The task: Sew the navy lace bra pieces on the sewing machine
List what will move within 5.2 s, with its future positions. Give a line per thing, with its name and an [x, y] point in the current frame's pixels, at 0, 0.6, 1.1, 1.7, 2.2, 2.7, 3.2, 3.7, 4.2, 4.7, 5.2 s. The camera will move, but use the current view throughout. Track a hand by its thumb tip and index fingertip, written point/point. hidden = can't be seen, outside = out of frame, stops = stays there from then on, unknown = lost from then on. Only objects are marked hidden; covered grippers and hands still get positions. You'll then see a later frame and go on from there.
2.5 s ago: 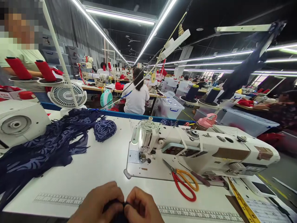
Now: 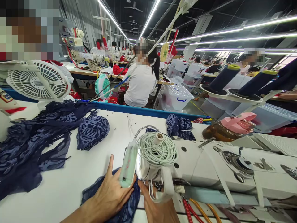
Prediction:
navy lace bra piece: [114, 201] [114, 203] [116, 205] [115, 207] [116, 203] [115, 195] [117, 199] [108, 219] outside outside outside
left hand: [133, 185]/[138, 179] [132, 184]/[139, 182] [131, 184]/[136, 186] [131, 188]/[139, 186] [130, 188]/[138, 184] [131, 188]/[138, 182] [132, 186]/[139, 182] [120, 186]/[121, 189] outside outside outside

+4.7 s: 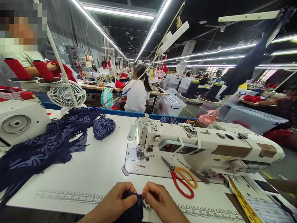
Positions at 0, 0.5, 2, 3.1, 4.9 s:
navy lace bra piece: [131, 209] [130, 209] [130, 209] [131, 211] [110, 197]
left hand: [138, 196]/[135, 198] [138, 194]/[136, 196] [137, 194]/[137, 197] [138, 195]/[137, 197] [115, 190]/[109, 196]
right hand: [142, 190]/[146, 200] [149, 200]/[146, 203] [145, 195]/[146, 202] [144, 197]/[145, 202] [114, 208]/[116, 199]

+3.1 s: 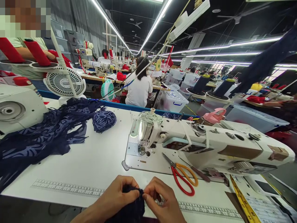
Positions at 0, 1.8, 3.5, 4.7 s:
navy lace bra piece: [131, 208] [110, 194] [117, 165] [118, 162]
left hand: [139, 192]/[138, 194] [116, 187]/[109, 193] [136, 163]/[140, 156] [133, 165]/[140, 157]
right hand: [145, 194]/[146, 199] [114, 206]/[116, 195] [140, 156]/[140, 160] unknown

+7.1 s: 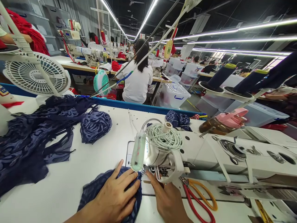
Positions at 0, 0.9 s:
left hand: [129, 194]/[141, 183] [131, 185]/[139, 181]
right hand: [160, 185]/[148, 175] [145, 182]/[142, 185]

